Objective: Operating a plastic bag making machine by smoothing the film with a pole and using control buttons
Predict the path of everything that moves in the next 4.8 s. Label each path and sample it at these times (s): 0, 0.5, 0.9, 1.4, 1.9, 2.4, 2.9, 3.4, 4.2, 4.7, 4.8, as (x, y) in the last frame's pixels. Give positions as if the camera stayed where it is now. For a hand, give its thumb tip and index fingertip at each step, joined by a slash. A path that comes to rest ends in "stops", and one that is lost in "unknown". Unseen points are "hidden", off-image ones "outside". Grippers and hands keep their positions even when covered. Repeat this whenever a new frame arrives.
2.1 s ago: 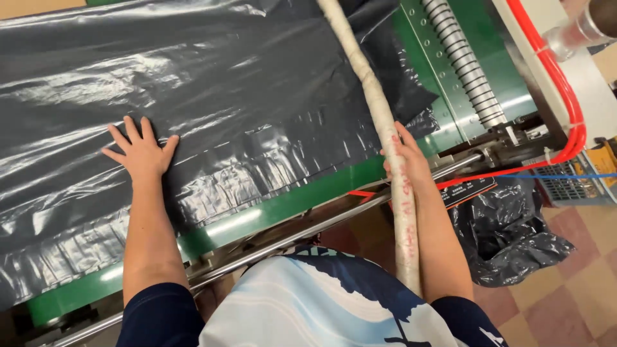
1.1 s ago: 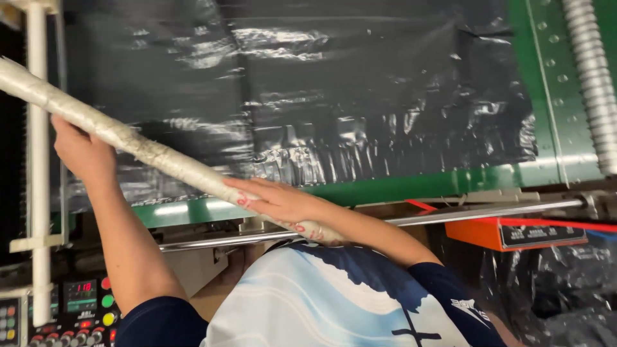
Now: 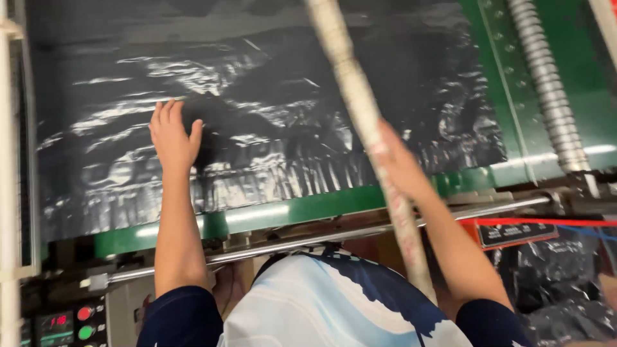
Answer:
long white wrapped pole: (368, 125) (135, 190) (360, 145) (458, 163) (160, 167) (238, 152) (451, 162) (365, 138) (347, 138) (453, 166) (463, 170)
black plastic bag sheets: (255, 106) (255, 106) (272, 117) (280, 112) (273, 117) (267, 121) (276, 116) (262, 122) (265, 120) (277, 122) (278, 122)
left hand: (198, 123)/(181, 104) (63, 163)/(54, 146) (182, 117)/(164, 106) (232, 121)/(206, 102) (94, 145)/(57, 122) (132, 137)/(111, 120) (238, 124)/(217, 106) (190, 125)/(165, 101) (173, 117)/(156, 99) (256, 122)/(234, 102) (255, 123)/(233, 103)
right hand: (381, 155)/(381, 123) (223, 227)/(203, 209) (366, 166)/(368, 143) (462, 155)/(469, 132) (239, 213)/(225, 190) (277, 192)/(268, 168) (455, 165)/(459, 142) (373, 162)/(369, 129) (361, 173)/(360, 149) (459, 190)/(464, 162) (463, 190)/(468, 166)

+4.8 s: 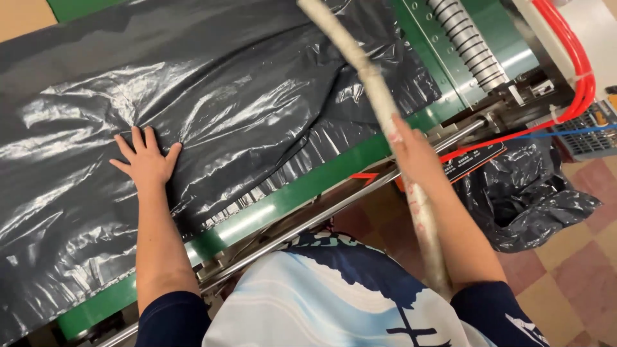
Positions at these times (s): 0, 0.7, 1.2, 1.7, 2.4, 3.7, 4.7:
long white wrapped pole: (389, 120) (84, 221) (361, 134) (343, 124) (124, 160) (330, 122) (411, 118)
black plastic bag sheets: (198, 135) (190, 136) (177, 146) (199, 138) (186, 136) (186, 136) (196, 139)
left hand: (178, 143)/(148, 129) outside (141, 151)/(109, 138) (216, 142)/(183, 121) outside (115, 169)/(79, 157) (167, 151)/(141, 138)
right hand: (395, 140)/(394, 114) (179, 238)/(157, 219) (362, 156)/(361, 126) (354, 144)/(348, 118) (236, 201)/(221, 180) (345, 145)/(335, 113) (407, 142)/(412, 113)

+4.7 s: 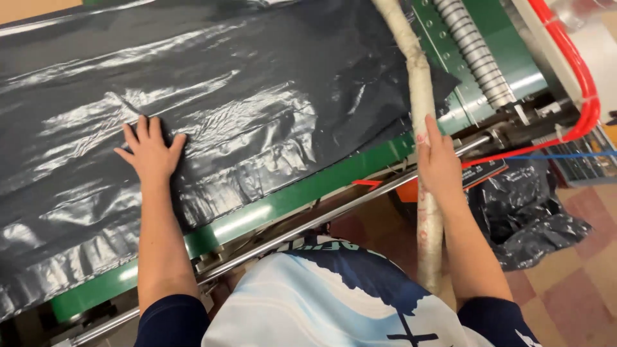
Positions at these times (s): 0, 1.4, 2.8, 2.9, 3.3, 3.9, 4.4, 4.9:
long white wrapped pole: (424, 120) (265, 145) (102, 225) (104, 220) (163, 167) (204, 170) (167, 293) outside
black plastic bag sheets: (212, 125) (187, 129) (215, 124) (215, 124) (215, 124) (215, 124) (215, 124) hidden
left hand: (181, 135)/(156, 120) (70, 154)/(55, 145) outside (25, 213)/(16, 208) (128, 208)/(117, 197) (149, 283)/(143, 274) outside outside
right hand: (419, 142)/(425, 116) (289, 167)/(282, 145) (220, 240)/(193, 228) (224, 237)/(198, 224) (241, 214)/(219, 192) (270, 223)/(253, 200) (261, 313)/(240, 284) outside

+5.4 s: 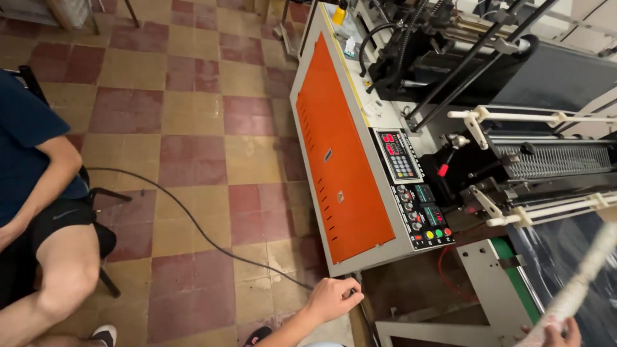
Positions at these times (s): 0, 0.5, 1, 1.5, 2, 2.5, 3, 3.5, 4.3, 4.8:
long white wrapped pole: (577, 287) outside outside outside outside outside outside outside outside outside
black plastic bag sheets: (569, 260) (569, 260) (569, 260) (569, 260) (569, 260) outside outside outside outside outside
left hand: (360, 293)/(357, 296) outside/(447, 346) outside outside outside outside outside outside outside outside

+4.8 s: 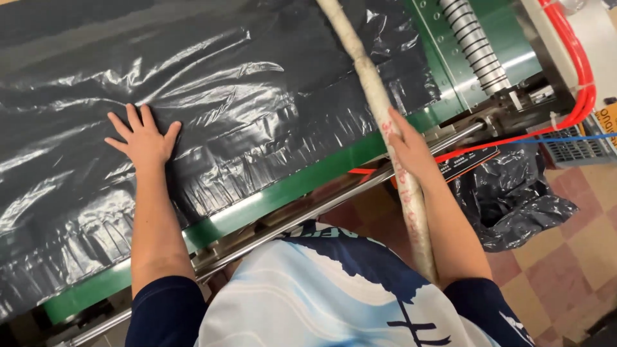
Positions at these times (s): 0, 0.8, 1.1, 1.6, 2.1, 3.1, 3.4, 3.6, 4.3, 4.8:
long white wrapped pole: (384, 118) (75, 227) (310, 126) (337, 123) (320, 113) (394, 126) (380, 122) (318, 112) (169, 159) (412, 118)
black plastic bag sheets: (202, 116) (187, 120) (189, 127) (207, 123) (198, 134) (203, 127) (198, 130) (188, 134) (159, 132) (200, 114)
left hand: (176, 122)/(142, 108) outside (96, 154)/(73, 144) (174, 132)/(137, 118) (114, 152)/(71, 136) (173, 146)/(141, 129) (175, 144)/(142, 128) (135, 150)/(93, 136) (30, 175)/(7, 161) (312, 145)/(312, 110)
right hand: (391, 134)/(389, 108) (198, 238)/(172, 220) (325, 157)/(321, 134) (351, 144)/(348, 122) (336, 142)/(330, 112) (395, 130)/(397, 101) (379, 127)/(378, 97) (335, 144)/(328, 110) (258, 206)/(242, 181) (415, 161)/(421, 120)

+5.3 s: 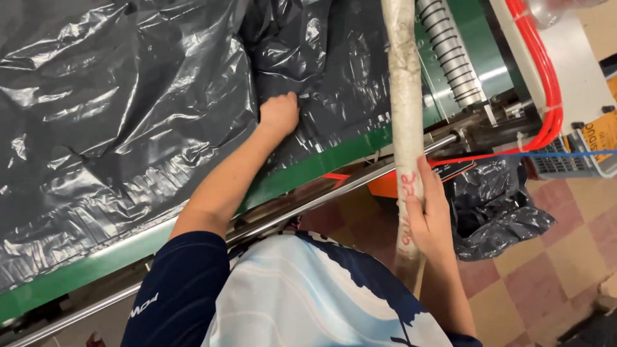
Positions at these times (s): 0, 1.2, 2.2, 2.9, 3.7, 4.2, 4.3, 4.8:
long white wrapped pole: (408, 130) (371, 98) outside (355, 143) outside (299, 129) (363, 126) (334, 127)
black plastic bag sheets: (183, 106) (179, 109) (128, 125) (146, 128) (133, 130) (129, 127) (132, 123) (151, 123)
left hand: (302, 109)/(290, 102) (139, 105)/(102, 82) unknown
right hand: (414, 197)/(423, 158) (369, 105)/(372, 75) (137, 249)/(105, 228) (356, 190)/(362, 156) (106, 285)/(83, 262) (307, 148)/(307, 120) (362, 140)/(367, 115) (342, 153)/(339, 122)

